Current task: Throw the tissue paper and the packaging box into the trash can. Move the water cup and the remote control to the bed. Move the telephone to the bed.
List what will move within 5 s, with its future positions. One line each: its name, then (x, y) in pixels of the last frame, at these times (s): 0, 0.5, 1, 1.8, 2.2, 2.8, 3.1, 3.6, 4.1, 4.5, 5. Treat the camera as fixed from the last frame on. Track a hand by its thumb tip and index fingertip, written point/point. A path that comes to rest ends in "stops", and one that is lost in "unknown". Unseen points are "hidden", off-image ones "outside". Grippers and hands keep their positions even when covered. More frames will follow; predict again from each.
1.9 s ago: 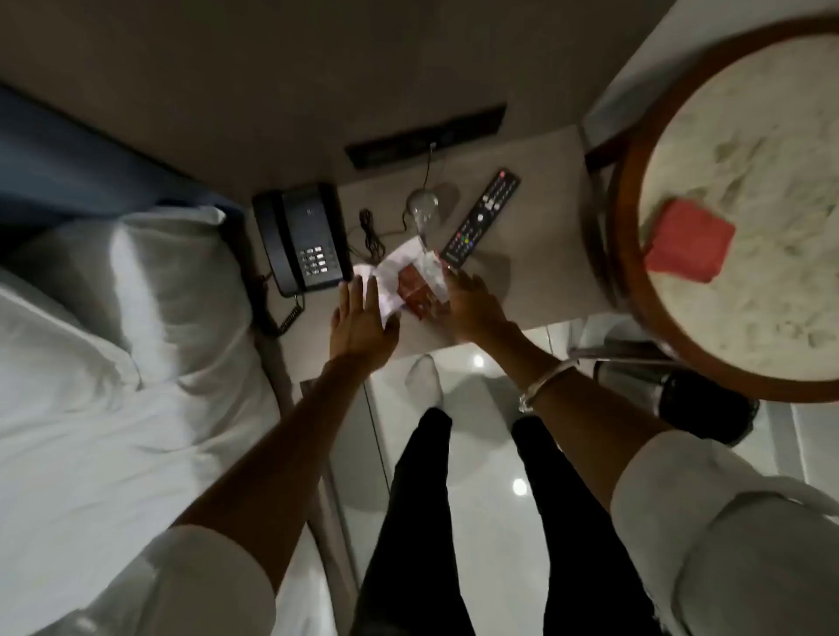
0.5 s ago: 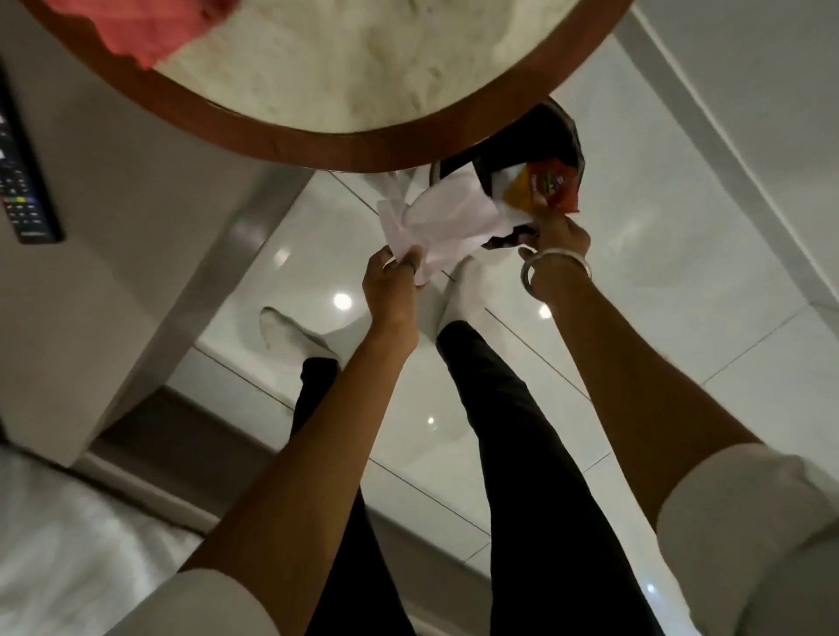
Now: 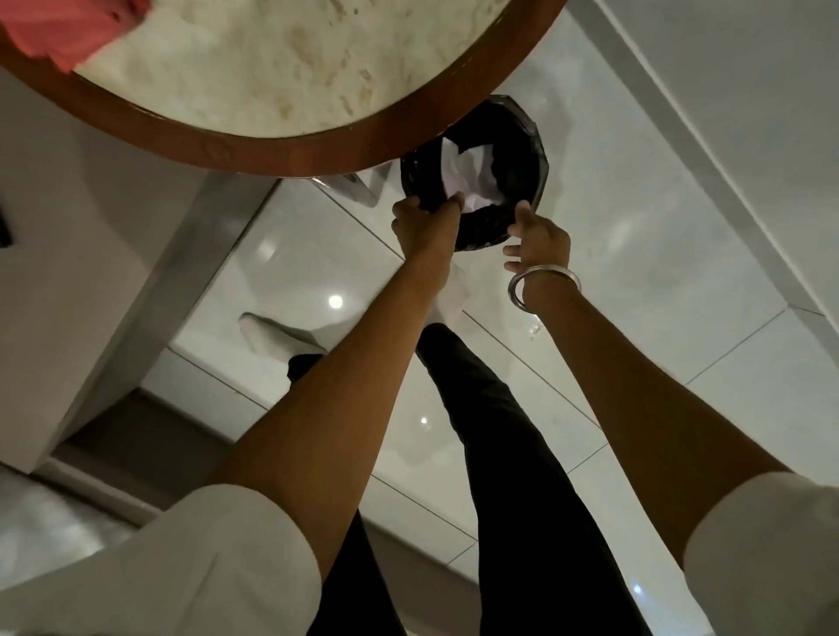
black remote control: (4, 229) (4, 229) (4, 229) outside outside outside stops
left hand: (453, 204)/(421, 205) (168, 286)/(118, 269) outside outside outside outside outside outside outside outside outside
right hand: (517, 207)/(509, 223) (209, 253)/(210, 237) outside outside outside outside outside outside outside outside outside

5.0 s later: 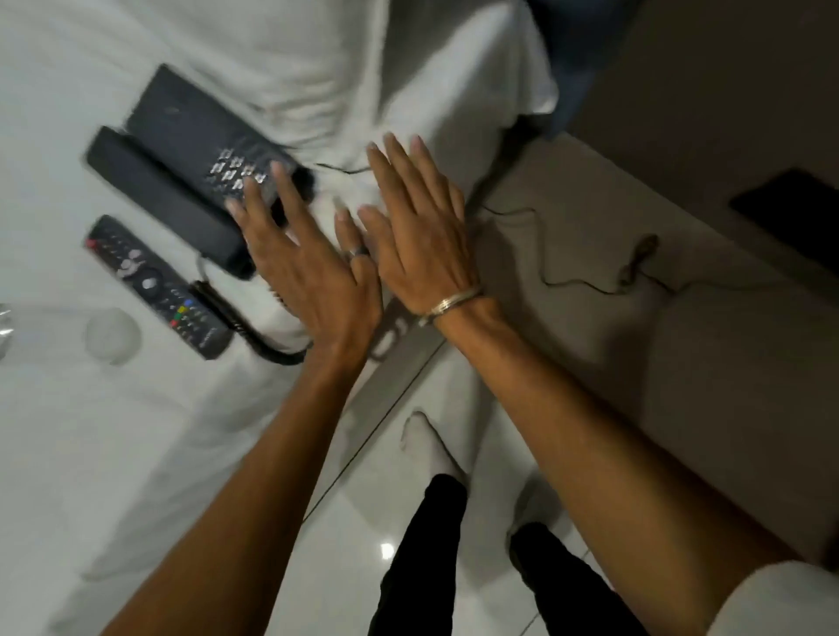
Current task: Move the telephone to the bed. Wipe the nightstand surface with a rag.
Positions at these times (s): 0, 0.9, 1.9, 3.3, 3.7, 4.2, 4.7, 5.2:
red rag: hidden outside outside (716, 443) (833, 364) (747, 300) (717, 417) (706, 256)
left hand: (356, 218)/(297, 183) outside (731, 369)/(747, 326) (648, 383)/(666, 343) (637, 355)/(655, 310) (632, 343)/(645, 303) (593, 332)/(608, 295) (534, 288)/(532, 244)
right hand: (387, 216)/(400, 165) outside outside (671, 457)/(672, 419) (779, 353)/(808, 325) (712, 312)/(732, 279) (666, 412)/(690, 386) (647, 264)/(671, 233)

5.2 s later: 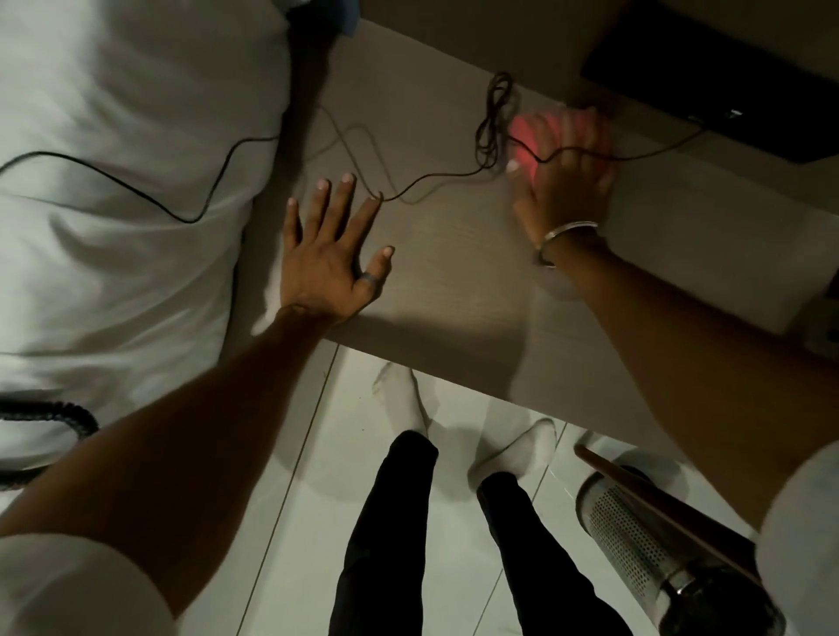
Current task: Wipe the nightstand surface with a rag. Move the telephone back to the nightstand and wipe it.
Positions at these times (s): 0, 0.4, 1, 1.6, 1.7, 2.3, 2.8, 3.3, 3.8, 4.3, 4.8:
black corded telephone: hidden outside outside outside outside outside outside (181, 265) (418, 155) (409, 115) (405, 111)
red rag: (560, 147) (395, 115) (418, 250) (573, 360) (622, 359) (614, 363) (614, 363) (614, 363) (614, 363) (614, 363) (623, 353)
left hand: (383, 245)/(365, 188) (377, 243)/(358, 190) (317, 287)/(299, 241) (447, 309)/(426, 258) (451, 311)/(428, 261) outside outside (28, 361)/outside (371, 146)/(344, 101) (378, 124)/(318, 66) (395, 227)/(326, 180)
right hand: (504, 173)/(521, 124) (384, 139)/(382, 89) (373, 291)/(373, 236) (547, 366)/(562, 328) (577, 357)/(601, 324) (20, 279)/outside outside (246, 282)/(247, 248) (447, 215)/(449, 198) (449, 190)/(461, 158) (576, 337)/(608, 315)

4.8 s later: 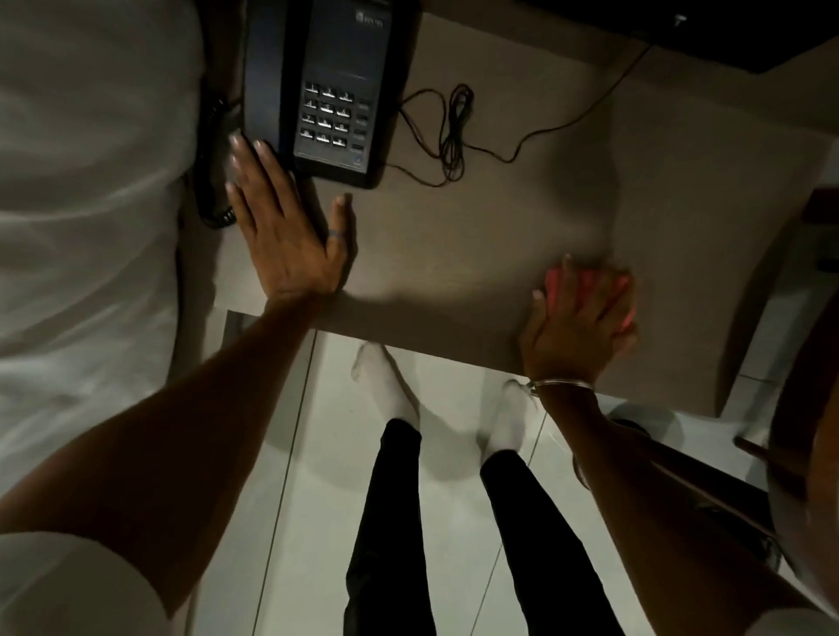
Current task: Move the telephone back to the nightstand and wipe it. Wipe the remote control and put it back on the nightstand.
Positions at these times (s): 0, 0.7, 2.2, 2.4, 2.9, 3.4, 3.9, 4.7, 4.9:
black remote control: outside outside outside outside outside outside outside (439, 216) (486, 235)
red rag: (590, 302) (332, 52) (244, 64) (250, 44) (273, 40) (207, 246) (184, 374) (423, 166) (488, 134)
left hand: (336, 194)/(252, 150) (327, 195)/(258, 149) (320, 195)/(260, 151) (320, 193)/(256, 148) (322, 192)/(256, 148) outside outside (398, 234)/(465, 234) (429, 241)/(524, 254)
right hand: (543, 292)/(574, 265) (303, 114)/(319, 23) (260, 106)/(224, 33) (259, 113)/(226, 51) (291, 107)/(268, 27) (231, 242)/(215, 182) (227, 292)/(205, 277) (391, 202)/(400, 108) (438, 188)/(456, 95)

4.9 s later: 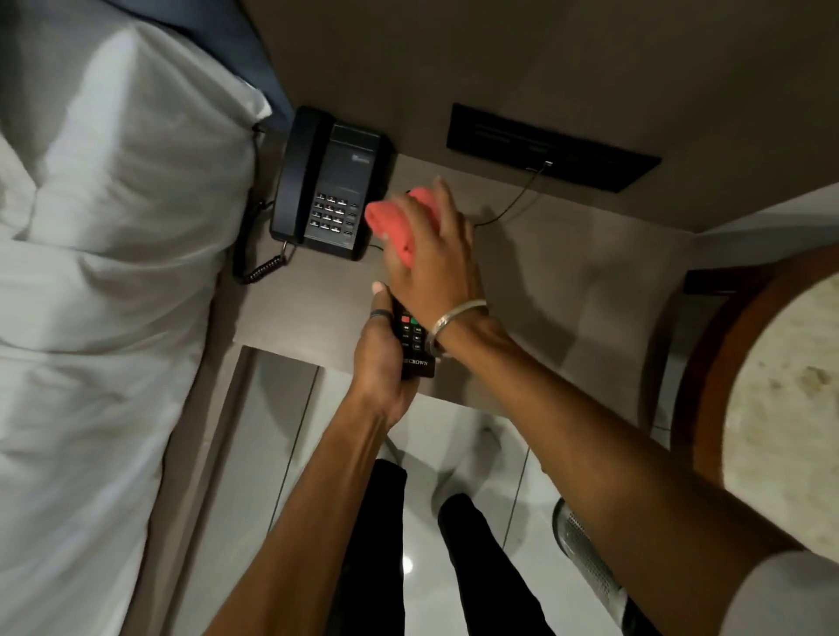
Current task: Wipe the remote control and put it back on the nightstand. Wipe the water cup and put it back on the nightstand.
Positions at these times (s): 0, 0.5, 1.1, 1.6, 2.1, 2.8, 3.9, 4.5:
clear drinking glass: outside outside outside outside outside outside (208, 350) (348, 347)
black remote control: (418, 285) (462, 283) (597, 325) (610, 325) stops
red rag: (402, 223) (460, 294) (672, 343) (694, 338) (414, 298) outside (234, 344) (364, 352)
left hand: (379, 286)/(432, 291) (418, 274)/(478, 283) (593, 343)/(597, 337) (599, 330)/(584, 308) (297, 305)/(230, 259) outside (124, 290)/(199, 305) (312, 288)/(336, 298)
right hand: (386, 254)/(396, 203) (457, 317)/(462, 275) (665, 340)/(673, 321) (707, 320)/(670, 305) (391, 295)/(392, 249) outside (223, 316)/(218, 296) (361, 310)/(337, 324)

